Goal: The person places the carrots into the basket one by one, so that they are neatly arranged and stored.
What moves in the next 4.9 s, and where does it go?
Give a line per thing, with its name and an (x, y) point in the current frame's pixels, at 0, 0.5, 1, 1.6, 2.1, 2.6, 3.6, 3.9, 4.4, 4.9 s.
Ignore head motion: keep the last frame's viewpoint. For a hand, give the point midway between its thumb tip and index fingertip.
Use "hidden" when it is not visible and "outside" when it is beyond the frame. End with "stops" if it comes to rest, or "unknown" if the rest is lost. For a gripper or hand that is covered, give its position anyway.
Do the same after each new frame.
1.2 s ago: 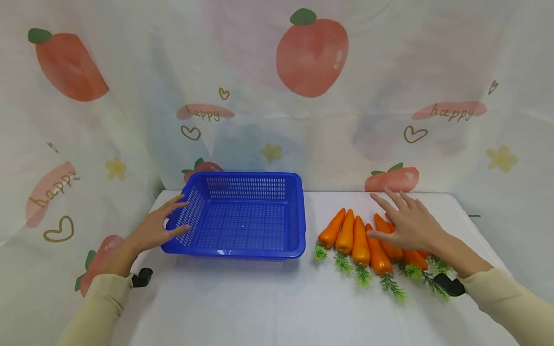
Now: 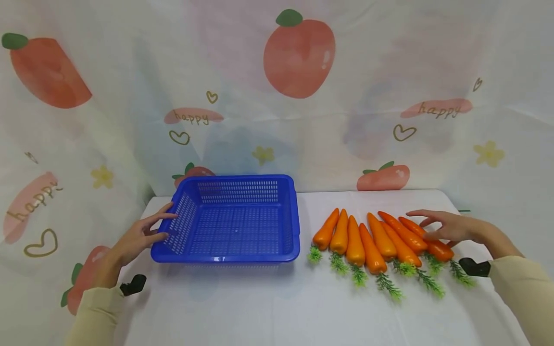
orange carrot with green leaves: (430, 242) (431, 244) (431, 244) (432, 245) (436, 226) (427, 203) (337, 178) (303, 178) (249, 185) (214, 205)
right hand: (423, 226) (425, 231) (426, 231) (425, 232) (429, 214) (424, 192) (336, 167) (303, 166) (249, 176) (217, 195)

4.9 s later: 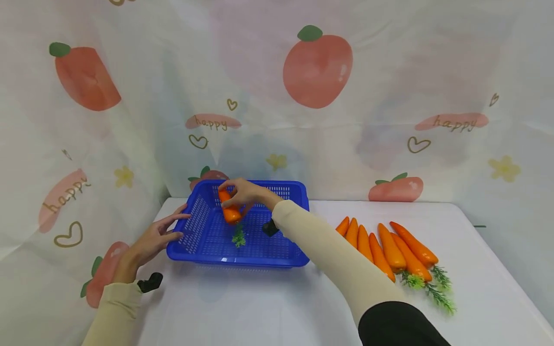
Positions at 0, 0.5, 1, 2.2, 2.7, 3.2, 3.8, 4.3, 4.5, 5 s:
orange carrot with green leaves: (229, 208) (218, 222) (216, 227) (220, 226) stops
right hand: (231, 198) (220, 213) (219, 217) (222, 216) (229, 214) (249, 213) (302, 202) (349, 201) (366, 202) (390, 205)

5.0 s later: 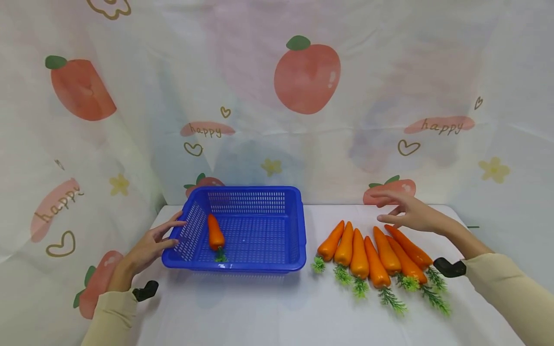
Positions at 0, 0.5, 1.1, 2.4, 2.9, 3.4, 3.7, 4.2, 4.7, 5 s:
orange carrot with green leaves: (411, 249) (411, 249) (412, 248) (411, 250) (411, 246) (415, 235) (413, 231) (402, 217) (373, 196) (347, 187)
right hand: (383, 207) (397, 223) (406, 236) (405, 239) (406, 236) (408, 224) (407, 221) (397, 205) (370, 187) (346, 179)

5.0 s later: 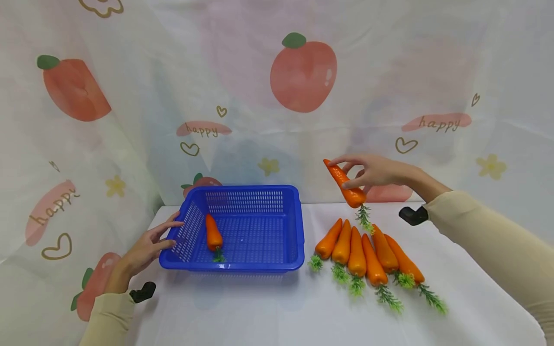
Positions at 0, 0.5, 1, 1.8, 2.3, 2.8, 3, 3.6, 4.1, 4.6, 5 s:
orange carrot with green leaves: (346, 185) (305, 184) (275, 189) (234, 214) (227, 225) (221, 230) stops
right hand: (344, 177) (304, 175) (274, 181) (235, 205) (229, 216) (223, 222) (221, 223) (220, 225) (221, 224) (222, 215) (232, 209)

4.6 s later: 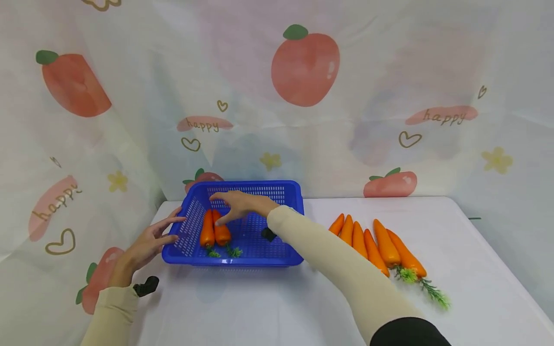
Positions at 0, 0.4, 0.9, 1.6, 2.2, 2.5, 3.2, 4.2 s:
right hand: (223, 212) (234, 205) (275, 205) (349, 212) (382, 223) (395, 228) (406, 244) (406, 247)

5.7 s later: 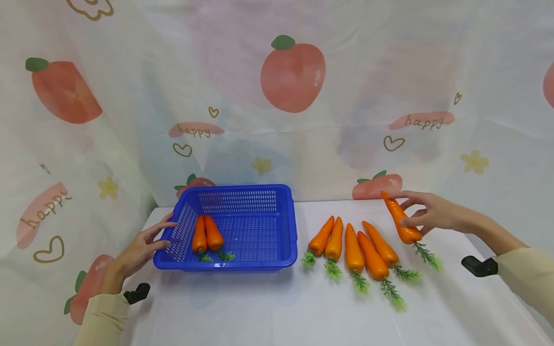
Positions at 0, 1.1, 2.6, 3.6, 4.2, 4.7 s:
orange carrot with green leaves: (403, 221) (352, 198) (236, 212) (226, 229) stops
right hand: (404, 211) (353, 190) (237, 204) (228, 221) (225, 224) (225, 224)

